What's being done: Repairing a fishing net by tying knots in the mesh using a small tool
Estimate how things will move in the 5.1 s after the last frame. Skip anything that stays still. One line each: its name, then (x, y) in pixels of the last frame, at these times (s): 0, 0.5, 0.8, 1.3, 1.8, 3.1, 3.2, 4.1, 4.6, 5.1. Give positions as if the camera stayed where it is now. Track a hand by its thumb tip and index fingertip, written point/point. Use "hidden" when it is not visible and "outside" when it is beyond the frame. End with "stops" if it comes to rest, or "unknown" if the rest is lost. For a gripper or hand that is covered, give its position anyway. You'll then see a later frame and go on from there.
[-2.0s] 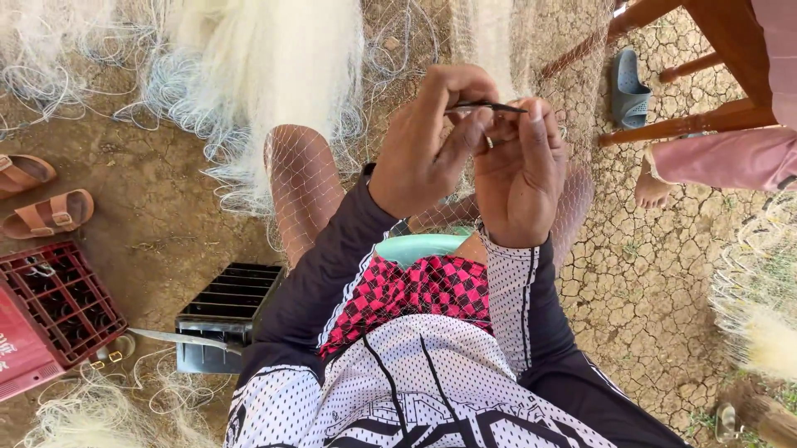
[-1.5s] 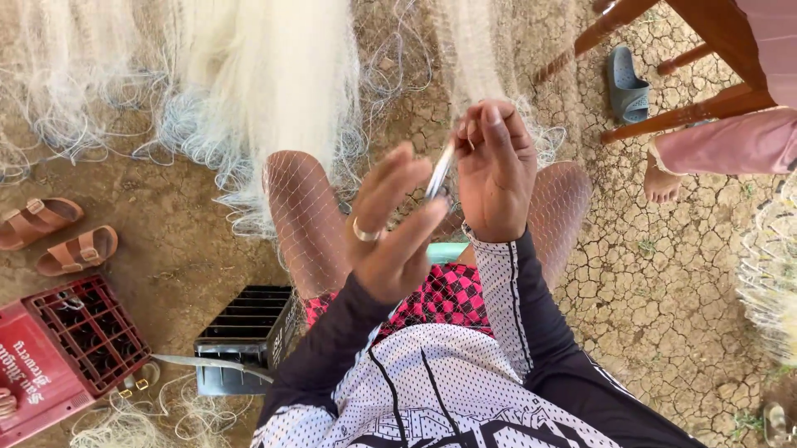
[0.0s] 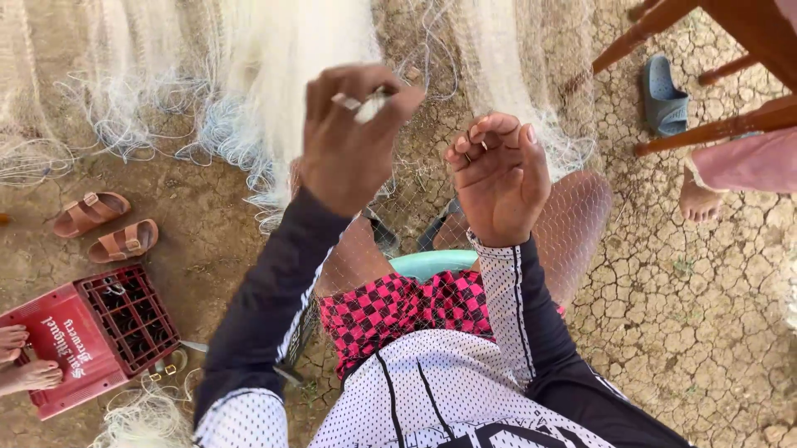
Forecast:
small dark netting needle: (371, 107) (442, 125) (438, 129) (460, 270) (335, 262) (440, 145) (450, 148) (427, 294) hidden hidden
fine white fishing net: (501, 87) (515, 85) (513, 81) (492, 95) (490, 96) (508, 89) (514, 89) (517, 101) (516, 108) (511, 106)
left hand: (390, 98)/(411, 92) (434, 122)/(464, 114) (471, 144)/(475, 164) (470, 285)/(480, 283) (334, 271)/(339, 260) (453, 156)/(456, 116) (458, 150)/(472, 134) (436, 311)/(453, 307) (424, 312)/(442, 307) (422, 325)/(441, 317)
right hand: (526, 133)/(486, 131) (533, 127)/(491, 131) (532, 132)/(488, 134) (538, 140)/(490, 141) (545, 148)/(496, 152) (470, 148)/(483, 137) (471, 149)/(483, 139) (509, 162)/(480, 165) (526, 173)/(483, 163) (536, 175)/(497, 131)

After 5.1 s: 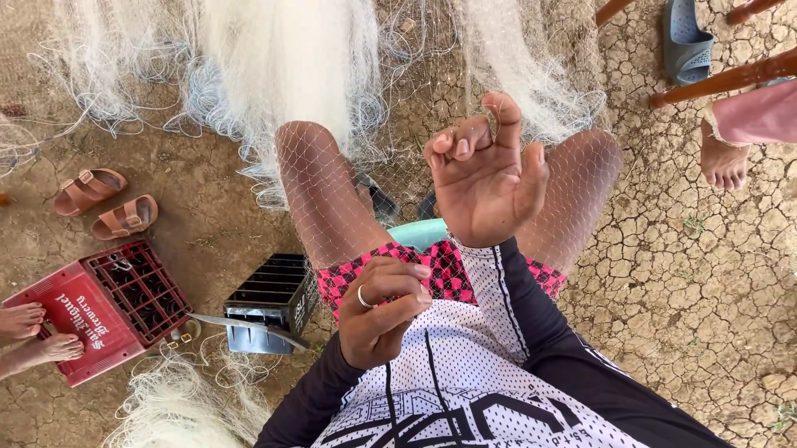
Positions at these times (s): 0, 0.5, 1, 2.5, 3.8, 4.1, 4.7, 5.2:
small dark netting needle: hidden hidden hidden (397, 265) (434, 106) (452, 109) (394, 71) (396, 96)
fine white fishing net: (513, 70) (492, 72) (487, 73) (486, 71) (512, 64) (514, 59) stops
left hand: (415, 311)/(435, 302) (420, 321)/(439, 319) (419, 318)/(440, 315) (463, 307)/(463, 316) (443, 112)/(445, 103) (448, 118)/(469, 91) (374, 54)/(374, 41) (420, 95)/(430, 83)
right hand: (540, 148)/(497, 99) (536, 137)/(486, 124) (533, 141)/(484, 129) (469, 154)/(470, 148) (507, 122)/(499, 132) (493, 115)/(484, 122) (472, 107)/(471, 122) (490, 98)/(488, 111)

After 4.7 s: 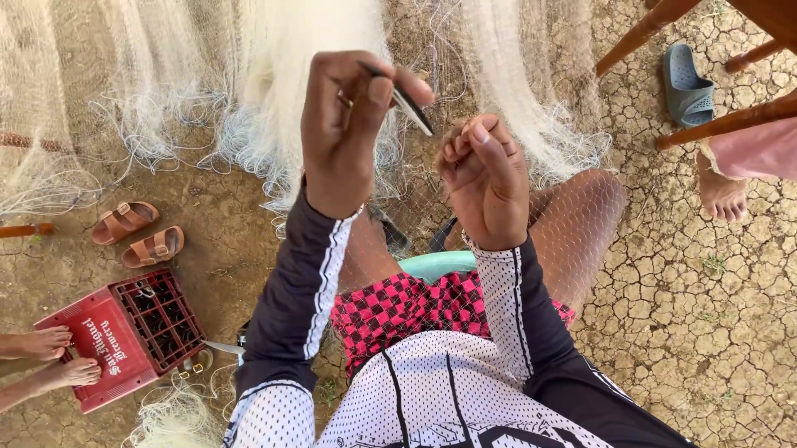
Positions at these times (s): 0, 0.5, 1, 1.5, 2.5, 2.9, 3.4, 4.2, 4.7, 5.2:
small dark netting needle: (401, 100) (406, 123) (426, 121) (432, 126) (350, 203) (361, 286) (396, 276) hidden hidden hidden
fine white fishing net: (511, 90) (511, 86) (507, 86) (509, 86) (513, 90) (501, 92) (499, 95) (499, 82) (498, 93) (494, 96)
left hand: (384, 85)/(385, 75) (427, 122)/(436, 112) (424, 123)/(443, 111) (421, 124)/(444, 116) (330, 201)/(323, 191) (349, 291)/(362, 284) (419, 291)/(426, 286) (419, 304)/(426, 298) (407, 305)/(416, 297) (401, 305)/(407, 296)
right hand: (474, 132)/(473, 146) (490, 125)/(488, 137) (490, 127)/(488, 139) (493, 130)/(490, 140) (487, 132)/(479, 142) (505, 136)/(486, 139) (542, 143)/(497, 142) (462, 148)/(454, 108) (420, 155)/(414, 153) (453, 166)/(454, 150)

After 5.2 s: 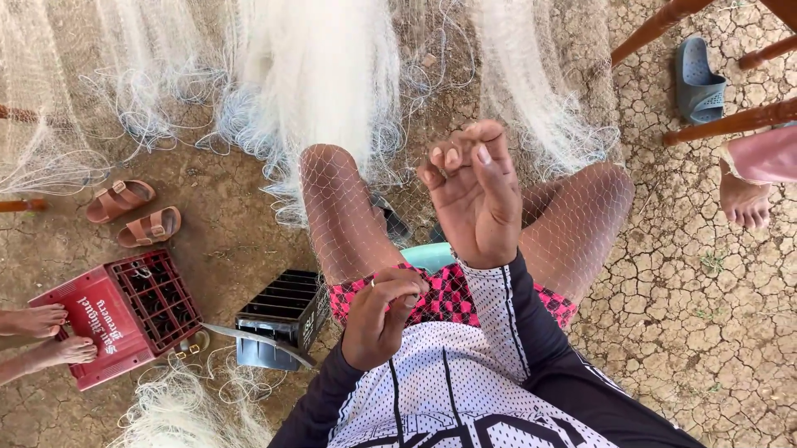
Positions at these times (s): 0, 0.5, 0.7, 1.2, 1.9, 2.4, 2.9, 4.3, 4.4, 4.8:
small dark netting needle: hidden (390, 276) (363, 244) (393, 108) (457, 112) (503, 279) hidden (394, 206) (393, 209) (342, 238)
left hand: (410, 298)/(417, 289) (402, 283)/(406, 260) (370, 238)/(374, 222) (405, 101)/(424, 100) (471, 118)/(485, 136) (517, 286)/(522, 300) (426, 193)/(443, 187) (397, 210)/(407, 206) (390, 226)/(398, 220) (315, 272)/(317, 266)
right hand: (473, 157)/(475, 140) (545, 167)/(544, 131) (544, 156)/(541, 122) (535, 149)/(529, 131) (531, 155)/(518, 146) (523, 146)/(509, 130) (492, 137)/(508, 125) (529, 119)/(491, 137) (542, 114)/(498, 135) (560, 119)/(502, 136)

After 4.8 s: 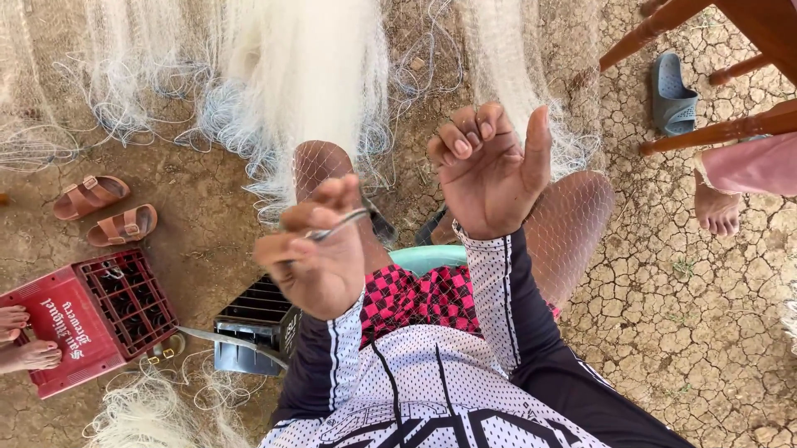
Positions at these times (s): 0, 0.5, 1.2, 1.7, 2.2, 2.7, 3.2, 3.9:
small dark netting needle: (334, 227) (369, 320) hidden hidden hidden hidden (436, 117) (470, 113)
fine white fishing net: (511, 82) (495, 82) (477, 99) (471, 100) (472, 101) (473, 95) (479, 74) (480, 59)
left hand: (305, 260)/(308, 254) (373, 315)/(380, 320) (379, 340)/(390, 339) (389, 344)/(398, 346) (396, 347)/(406, 347) (377, 445)/outside (430, 121)/(434, 112) (456, 121)/(474, 92)
right hand: (548, 118)/(494, 131) (541, 124)/(486, 143) (534, 161)/(473, 158) (536, 168)/(477, 168) (546, 169)/(480, 165) (451, 171)/(482, 165) (499, 133)/(515, 134) (488, 128)/(497, 119)

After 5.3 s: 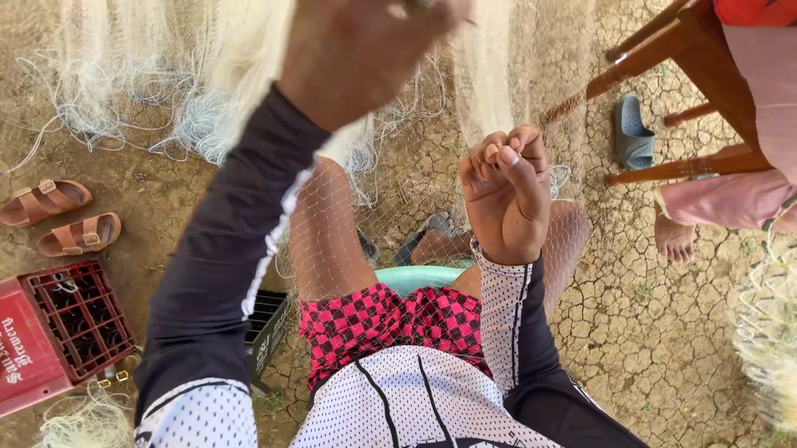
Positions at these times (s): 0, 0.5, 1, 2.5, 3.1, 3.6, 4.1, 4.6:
small dark netting needle: (423, 6) (430, 81) (436, 140) (457, 147) (472, 153) (406, 177) (323, 299) (299, 346)
fine white fishing net: (496, 97) (500, 103) (496, 101) (508, 96) (514, 98) (519, 98) (516, 101) (513, 102)
right hand: (499, 154)/(516, 151) (500, 153)/(518, 153) (503, 149)/(516, 148) (502, 150)/(515, 147) (492, 153)/(500, 147) (488, 145)/(505, 147) (484, 145)/(501, 147) (477, 148)/(494, 151)

